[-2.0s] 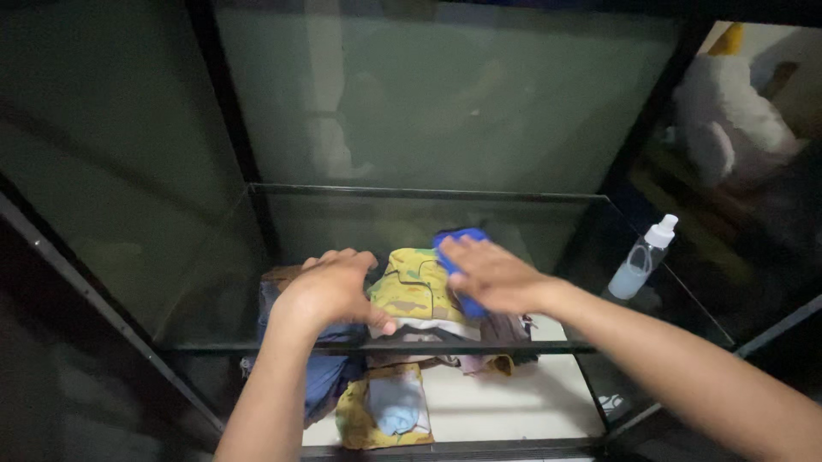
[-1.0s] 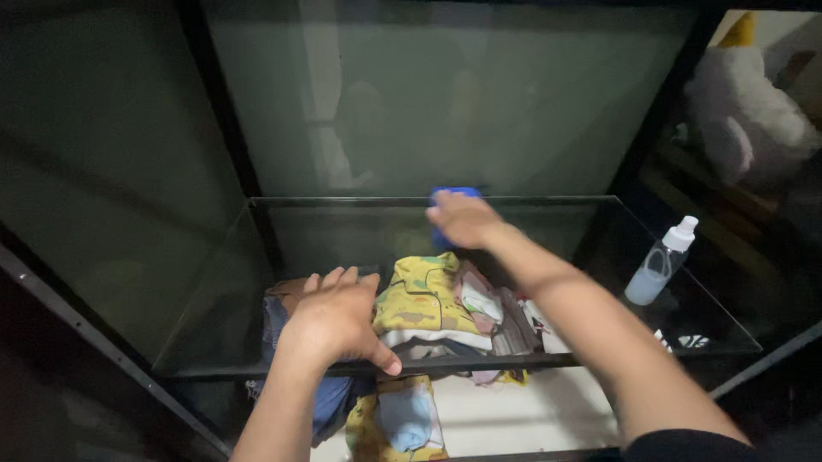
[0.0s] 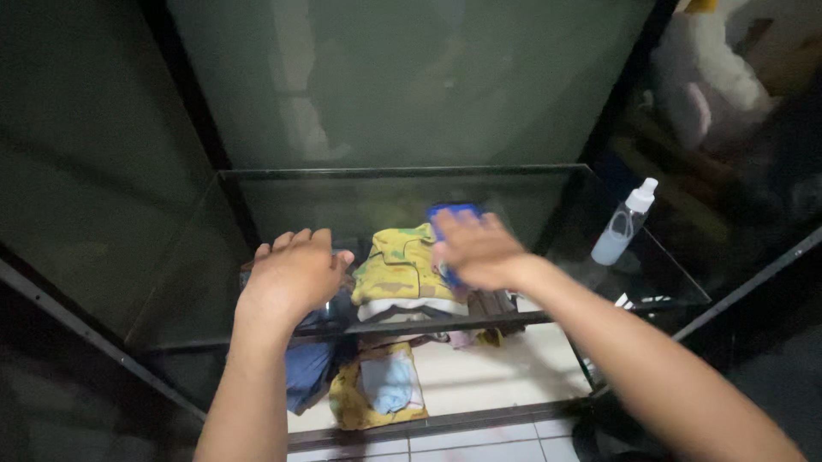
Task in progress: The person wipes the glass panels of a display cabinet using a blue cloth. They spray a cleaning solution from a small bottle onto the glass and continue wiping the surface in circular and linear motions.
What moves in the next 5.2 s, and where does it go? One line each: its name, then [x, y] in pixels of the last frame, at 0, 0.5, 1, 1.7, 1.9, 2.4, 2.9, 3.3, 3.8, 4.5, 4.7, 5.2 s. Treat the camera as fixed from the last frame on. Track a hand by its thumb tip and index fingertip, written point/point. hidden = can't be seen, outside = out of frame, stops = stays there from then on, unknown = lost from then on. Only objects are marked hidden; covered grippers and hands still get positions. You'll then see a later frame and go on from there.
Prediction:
blue cleaning cloth: [455, 236] [390, 271] [506, 231] [510, 190] [488, 181] [310, 185] [226, 205] [231, 250] [275, 318] [410, 291] [440, 287] [458, 276]
left hand: [346, 258]/[322, 254] [372, 260]/[352, 254] [419, 289]/[390, 264] [370, 299]/[333, 252] [320, 275]/[281, 251] [207, 256]/[195, 262] [213, 259]/[201, 243] [223, 265]/[221, 253] [264, 259]/[258, 264] [377, 282]/[367, 279] [426, 281]/[411, 264] [514, 286]/[462, 247]
right hand: [440, 249]/[442, 217] [351, 330]/[353, 276] [485, 245]/[490, 214] [487, 187]/[503, 170] [456, 181]/[479, 167] [273, 194]/[295, 167] [212, 244]/[208, 203] [224, 316]/[199, 294] [269, 377]/[243, 319] [416, 366]/[390, 284] [433, 362]/[416, 285] [569, 220]/[599, 191]

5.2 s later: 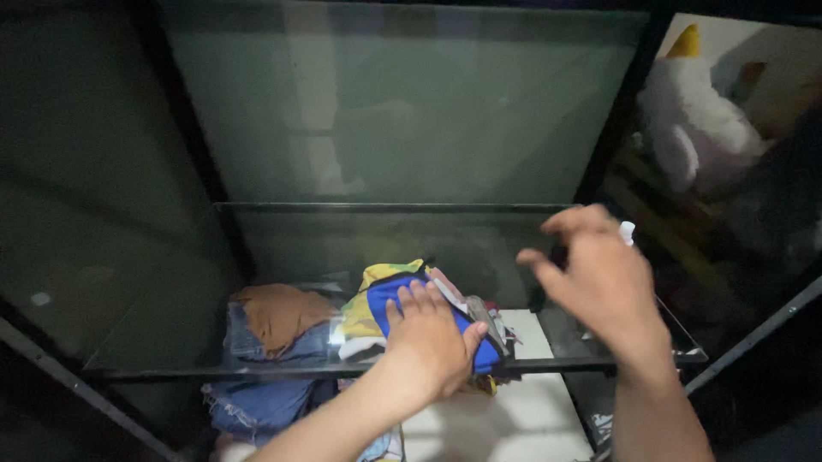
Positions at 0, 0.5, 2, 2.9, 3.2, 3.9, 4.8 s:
blue cleaning cloth: [421, 313] [441, 258] [607, 273] [499, 322] [564, 281] [541, 222] [364, 213]
small clear spray bottle: [625, 236] [625, 236] outside [722, 260] [709, 255] [658, 252] [501, 261]
left hand: [477, 326]/[428, 284] [479, 269]/[453, 232] [653, 333]/[646, 261] [539, 344]/[519, 292] [606, 302]/[582, 261] [572, 235]/[551, 203] [385, 224]/[370, 194]
right hand: [528, 258]/[558, 230] [576, 251]/[642, 205] [743, 204]/[769, 197] [669, 227]/[721, 213] [663, 226]/[706, 213] [613, 244]/[647, 235] [492, 266]/[520, 252]

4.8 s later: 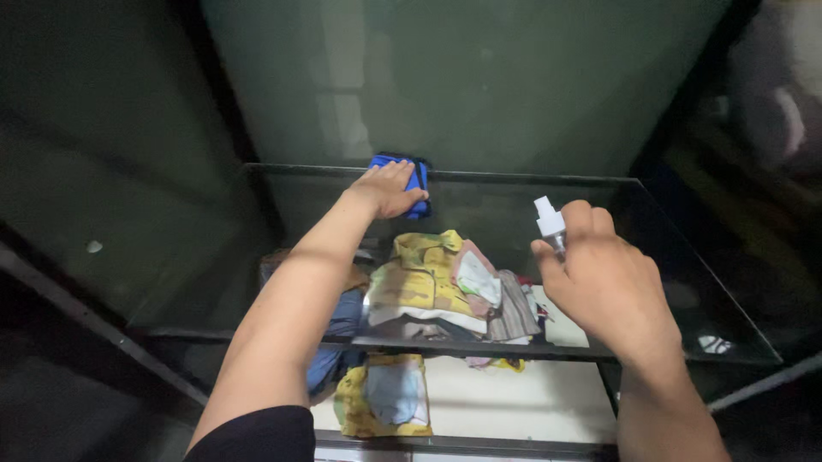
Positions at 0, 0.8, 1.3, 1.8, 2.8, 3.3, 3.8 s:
blue cleaning cloth: [402, 182] [251, 202] [220, 266] [267, 307] [560, 311] [605, 284] [637, 270]
small clear spray bottle: [556, 244] [508, 245] [523, 244] [548, 243] [699, 257] [721, 251] [737, 257]
left hand: [424, 194]/[409, 162] [282, 201]/[243, 181] [261, 260]/[205, 239] [312, 313]/[272, 271] [616, 341]/[570, 277] [665, 325]/[621, 253] [704, 326]/[689, 250]
right hand: [540, 246]/[574, 232] [492, 251]/[520, 229] [504, 247]/[535, 225] [527, 241]/[560, 222] [675, 238]/[725, 211] [696, 239]/[742, 217] [713, 243]/[760, 219]

